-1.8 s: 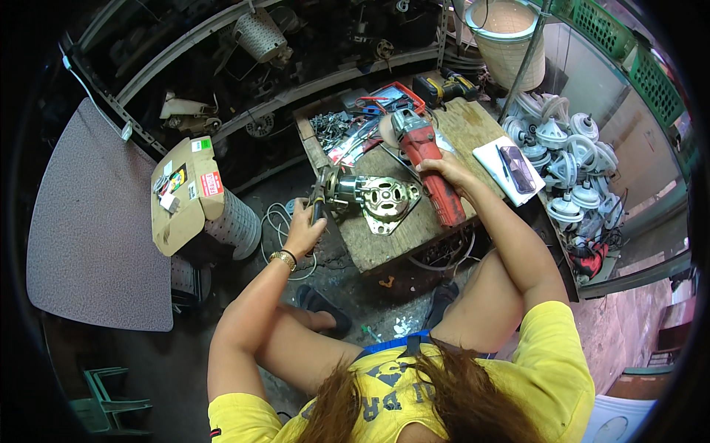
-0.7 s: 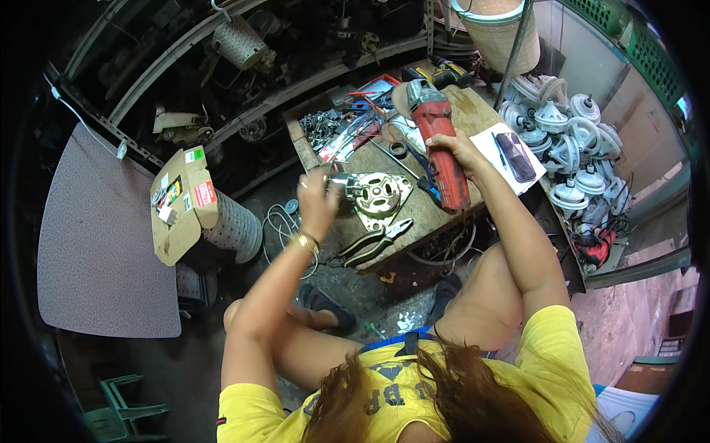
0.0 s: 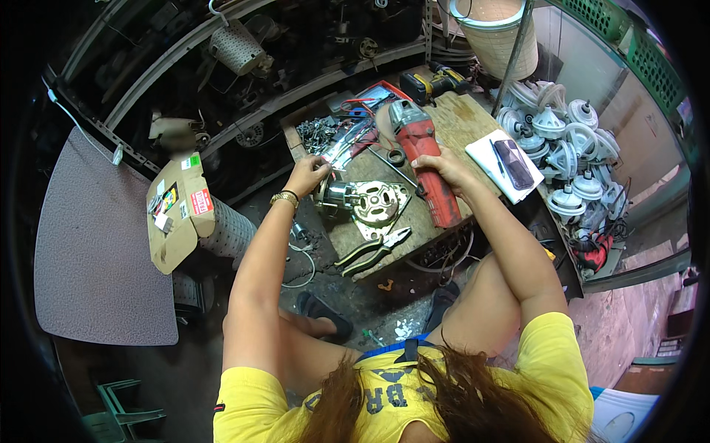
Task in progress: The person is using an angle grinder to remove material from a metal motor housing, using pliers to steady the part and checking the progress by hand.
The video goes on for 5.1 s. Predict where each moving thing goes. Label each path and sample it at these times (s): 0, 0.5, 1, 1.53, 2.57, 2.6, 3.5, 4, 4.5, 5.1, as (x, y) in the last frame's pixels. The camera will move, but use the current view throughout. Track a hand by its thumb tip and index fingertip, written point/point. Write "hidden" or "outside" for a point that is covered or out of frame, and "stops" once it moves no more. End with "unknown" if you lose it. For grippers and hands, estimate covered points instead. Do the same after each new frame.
red angle grinder: (423, 158) (398, 181) (391, 187) (388, 187) (395, 179) (393, 180) (391, 189) stops
yellow and black pliers: (377, 249) (377, 249) (377, 249) (380, 254) (300, 188) stops
left hand: (331, 166)/(327, 166) (320, 168)/(314, 165) (368, 277)/(363, 253) (373, 274)/(369, 258) (293, 204)/(295, 199) stops
right hand: (416, 163)/(418, 152) (390, 189)/(391, 174) (386, 198)/(386, 182) (382, 197)/(382, 179) (389, 190)/(389, 171) (388, 192)/(388, 172) (384, 199)/(384, 183) stops

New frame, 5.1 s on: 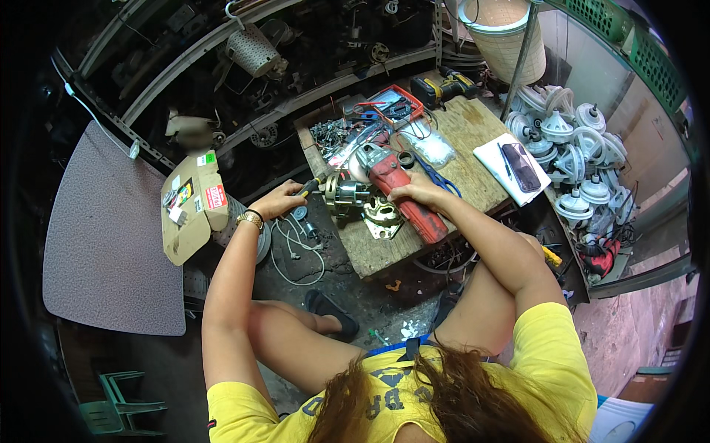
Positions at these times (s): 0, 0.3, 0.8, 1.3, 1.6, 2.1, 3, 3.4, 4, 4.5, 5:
red angle grinder: (397, 188) (397, 188) (397, 188) (398, 187) (396, 188) (396, 187) (392, 187) (428, 151) (444, 146) (456, 149) (449, 160)
yellow and black pliers: (312, 185) (311, 185) (311, 185) (312, 185) (311, 185) (312, 185) (308, 187) (348, 230) (374, 232) (274, 180) (303, 186)
left hand: (307, 201)/(306, 194) (306, 201)/(305, 193) (306, 203)/(305, 192) (306, 201)/(304, 192) (306, 202)/(305, 193) (307, 202)/(304, 192) (304, 202)/(302, 193) (343, 260)/(339, 243) (393, 211)/(387, 209) (300, 197)/(289, 187) (320, 202)/(300, 192)
right hand: (389, 198)/(390, 183) (389, 197)/(391, 184) (390, 197)/(390, 183) (389, 196)/(390, 183) (389, 197)/(390, 183) (388, 195)/(389, 181) (386, 196)/(387, 180) (416, 155)/(421, 144) (438, 144)/(439, 140) (447, 151)/(448, 147) (437, 165)/(437, 156)

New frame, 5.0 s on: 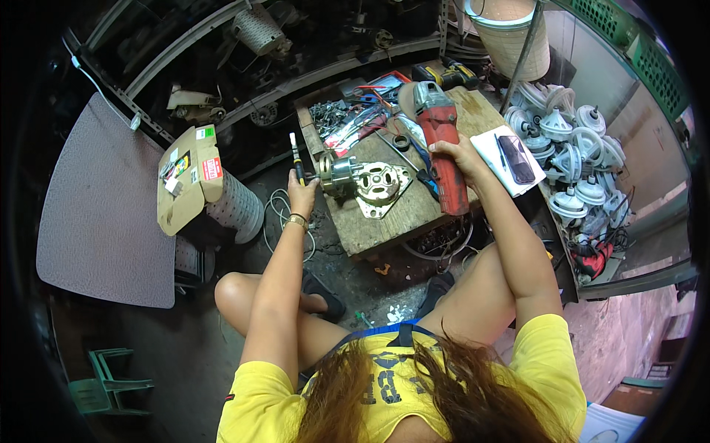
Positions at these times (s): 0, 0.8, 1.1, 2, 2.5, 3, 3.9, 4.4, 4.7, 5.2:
red angle grinder: (442, 143) (409, 184) (404, 188) (437, 156) (436, 154) (438, 146) (457, 124) (457, 123) (455, 130) (455, 130)
yellow and black pliers: (297, 163) (314, 160) (307, 158) (367, 210) (369, 220) stops
motor rotor with metal housing: (337, 174) (343, 167) (343, 165) (341, 166) (341, 166) (341, 166) (341, 166) (341, 166) (331, 165) (312, 180)
left hand: (313, 179)/(294, 169) (327, 169)/(317, 168) (318, 168)/(306, 167) (371, 232)/(359, 220) (421, 226)/(409, 202) (456, 211)/(444, 187) (326, 187)/(308, 183) (323, 167)/(329, 173) (299, 163)/(312, 160) (293, 180)/(316, 163)
right hand: (429, 146)/(431, 139) (402, 193)/(406, 177) (396, 195)/(398, 179) (429, 163)/(431, 154) (428, 152)/(429, 149) (451, 150)/(445, 135) (450, 144)/(469, 125) (448, 141)/(467, 125) (427, 158)/(435, 140) (429, 167)/(442, 153)

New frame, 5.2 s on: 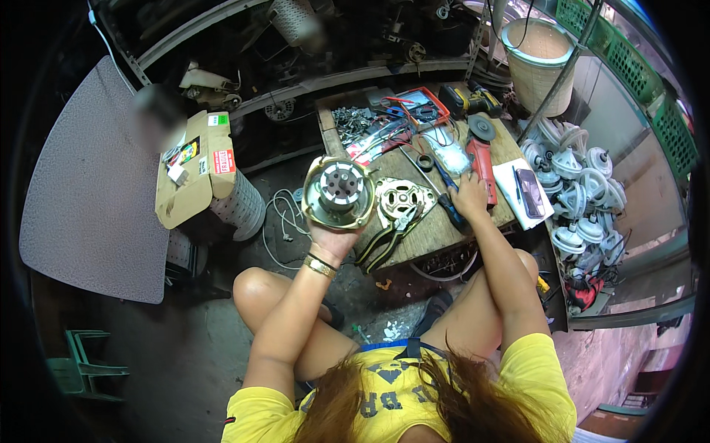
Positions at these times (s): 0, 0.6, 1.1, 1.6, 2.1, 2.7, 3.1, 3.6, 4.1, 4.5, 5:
yellow and black pliers: (388, 238) (388, 238) (388, 238) (388, 238) (388, 238) (388, 238) (408, 231) (416, 233) (419, 248) (421, 253) (408, 261)
motor rotor with metal housing: (338, 193) (358, 203) (358, 208) (360, 214) (351, 208) (334, 205) (353, 206) (365, 190) (366, 192) (363, 193) (369, 197)
blue-handled scissors: (444, 177) (444, 177) (455, 169) (356, 169) (434, 96) (462, 197) stops
left hand: (316, 190)/(343, 175) (345, 203)/(370, 190) (309, 202)/(363, 187) (328, 201)/(374, 192) (307, 197)/(354, 182) (307, 192)/(331, 187) (332, 185)/(362, 185) (345, 173)/(367, 173) (353, 177)/(366, 184) (346, 185)/(358, 188) (367, 231)/(368, 227)
right hand: (447, 191)/(460, 179) (452, 185)/(463, 187) (451, 182)/(457, 176) (414, 170)/(402, 142) (434, 138)/(441, 113) (422, 220)/(427, 199) (383, 255)/(394, 236) (407, 247)/(425, 223) (416, 240)/(425, 223) (428, 251)/(421, 227) (396, 277)/(397, 259)

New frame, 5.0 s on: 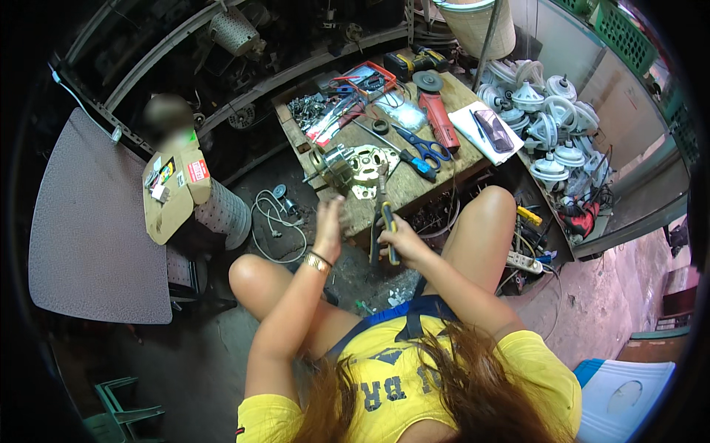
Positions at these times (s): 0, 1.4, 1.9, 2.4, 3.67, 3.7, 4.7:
red angle grinder: (436, 112) (436, 112) (436, 112) (436, 112) (436, 112) (436, 112) (446, 93)
yellow and black pliers: (383, 216) (401, 184) (402, 186) (394, 191) (337, 226) (340, 225) (350, 218)
left hand: (338, 199)/(341, 197) (347, 181)/(312, 146) (347, 194)/(302, 152) (343, 188)/(304, 163) (341, 213)/(342, 205) (344, 215)/(340, 206) (395, 212)/(381, 182)
right hand: (377, 236)/(374, 219) (395, 201)/(407, 182) (397, 204)/(408, 186) (391, 217)/(397, 196) (361, 216)/(360, 192) (370, 194)/(373, 171) (442, 101)/(447, 90)

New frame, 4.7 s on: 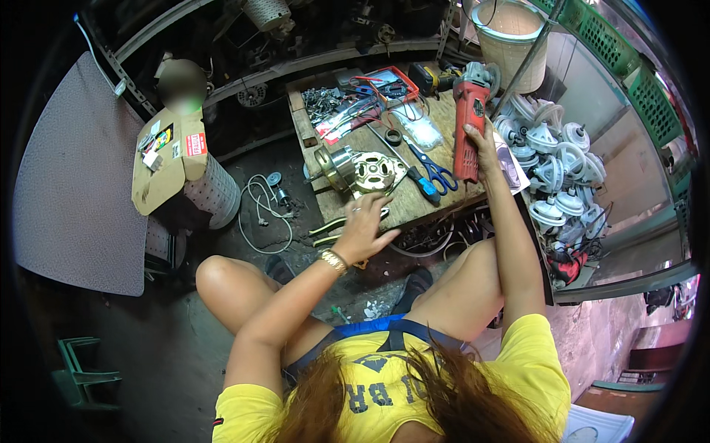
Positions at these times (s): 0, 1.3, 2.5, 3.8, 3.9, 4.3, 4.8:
red angle grinder: (470, 120) (407, 164) (388, 185) (389, 188) (388, 187) (389, 187) (395, 183)
left hand: (393, 229)/(385, 196) (421, 238)/(406, 239) (324, 180)/(320, 176) (334, 173)/(330, 171) stops
right hand: (464, 127)/(470, 116) (396, 178)/(403, 157) (384, 198)/(382, 182) (384, 202)/(385, 179) (384, 201)/(384, 179) (384, 201)/(385, 178) (389, 197)/(390, 174)

